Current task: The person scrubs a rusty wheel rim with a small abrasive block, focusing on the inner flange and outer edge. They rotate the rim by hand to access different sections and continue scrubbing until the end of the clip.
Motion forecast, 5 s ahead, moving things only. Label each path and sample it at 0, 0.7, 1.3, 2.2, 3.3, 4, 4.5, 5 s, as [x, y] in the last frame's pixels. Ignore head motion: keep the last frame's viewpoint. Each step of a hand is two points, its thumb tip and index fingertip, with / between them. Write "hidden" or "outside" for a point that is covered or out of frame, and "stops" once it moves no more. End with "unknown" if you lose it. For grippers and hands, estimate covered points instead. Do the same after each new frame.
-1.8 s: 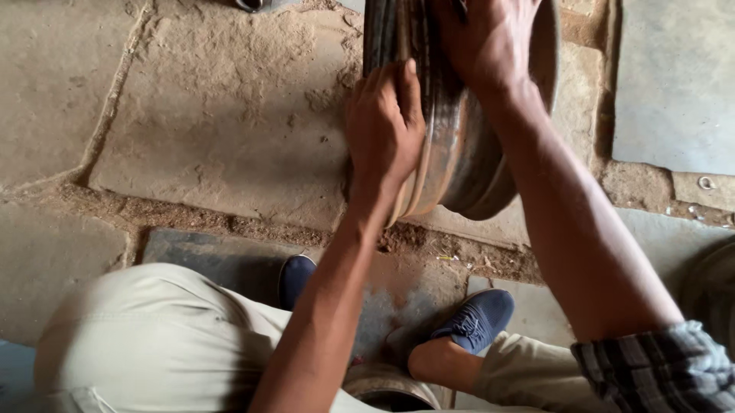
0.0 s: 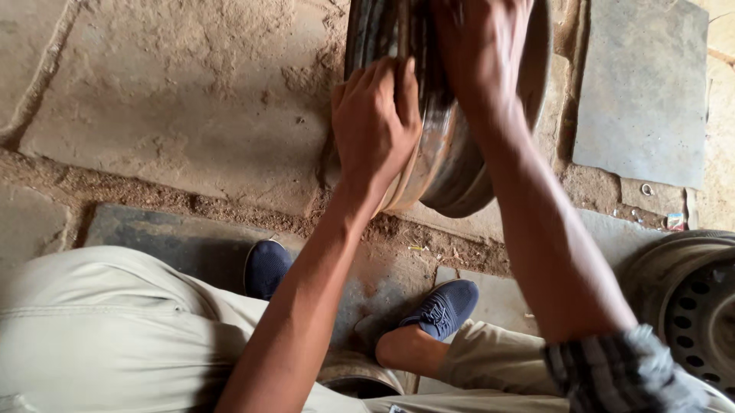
rusty steel wheel rim: [448, 80] [460, 66] [454, 65] [457, 65] [455, 66] [460, 65] [457, 73] [458, 83]
folded brown sandpaper piece: hidden hidden [431, 78] hidden hidden [443, 80] [460, 77] [439, 87]
left hand: [410, 65]/[407, 71] [407, 31]/[397, 30] [394, 39]/[396, 12] [410, 40]/[403, 54] [405, 43]/[404, 53] [406, 26]/[405, 49] [403, 48]/[395, 80] [400, 81]/[402, 103]
right hand: [435, 27]/[440, 12] [436, 111]/[444, 58] [423, 125]/[437, 76] [458, 72]/[450, 5] [452, 82]/[454, 16] [439, 131]/[448, 78] [442, 120]/[469, 71] [441, 128]/[451, 73]

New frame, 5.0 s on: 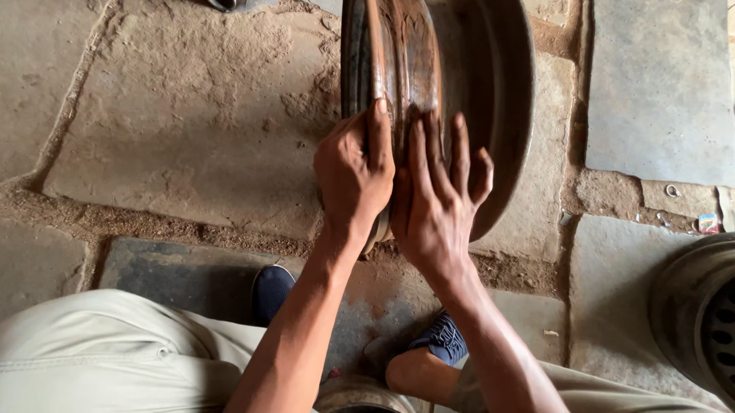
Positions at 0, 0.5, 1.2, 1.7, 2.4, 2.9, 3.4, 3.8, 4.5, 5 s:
rusty steel wheel rim: [439, 109] [442, 116] [427, 129] [437, 120] [445, 131] [443, 127] [436, 123] [435, 115] [446, 130] [449, 125]
folded brown sandpaper piece: [420, 115] [425, 124] [421, 96] [418, 77] hidden hidden hidden [420, 70] hidden hidden
left hand: [382, 113]/[387, 131] [384, 134]/[393, 157] [372, 141]/[380, 159] [380, 111]/[388, 135] [388, 142]/[393, 154] [389, 130]/[393, 143] [383, 131]/[390, 147] [380, 142]/[388, 157] [396, 135]/[400, 149] [400, 139]/[404, 154]
right hand: [427, 153]/[430, 101] [415, 167]/[428, 115] [421, 126]/[415, 66] [429, 153]/[424, 84] [411, 69]/[414, 15] [417, 53]/[411, 6] [418, 66]/[416, 7] [408, 136]/[419, 81] [419, 79]/[422, 23] [424, 75]/[423, 56]

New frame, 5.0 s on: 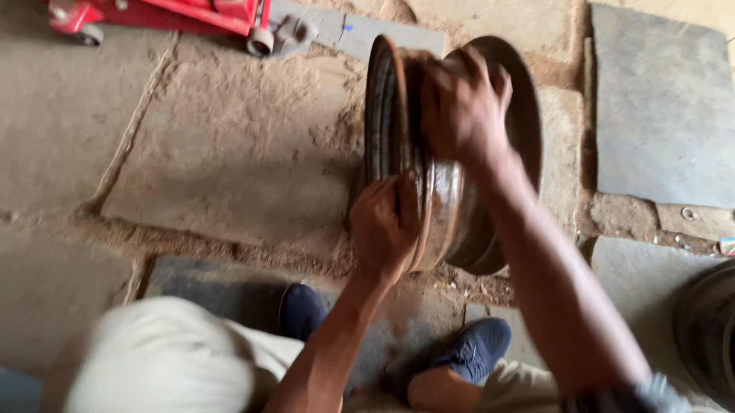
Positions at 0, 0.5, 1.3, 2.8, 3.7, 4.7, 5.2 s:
rusty steel wheel rim: [452, 155] [449, 166] [442, 157] [442, 157] [455, 170] [460, 159] [458, 160]
folded brown sandpaper piece: hidden hidden [434, 95] [434, 95] [427, 80] hidden hidden
left hand: [406, 172]/[411, 184] [405, 195]/[409, 194] [279, 188]/[282, 189] [300, 116]/[305, 100] [405, 133]/[391, 98] [416, 129]/[395, 96] [415, 131]/[399, 97]
right hand: [427, 111]/[424, 94] [426, 128]/[425, 86] [466, 114]/[462, 82] [440, 73]/[442, 28] [434, 120]/[426, 97] [430, 86]/[424, 79] [430, 90]/[423, 74]

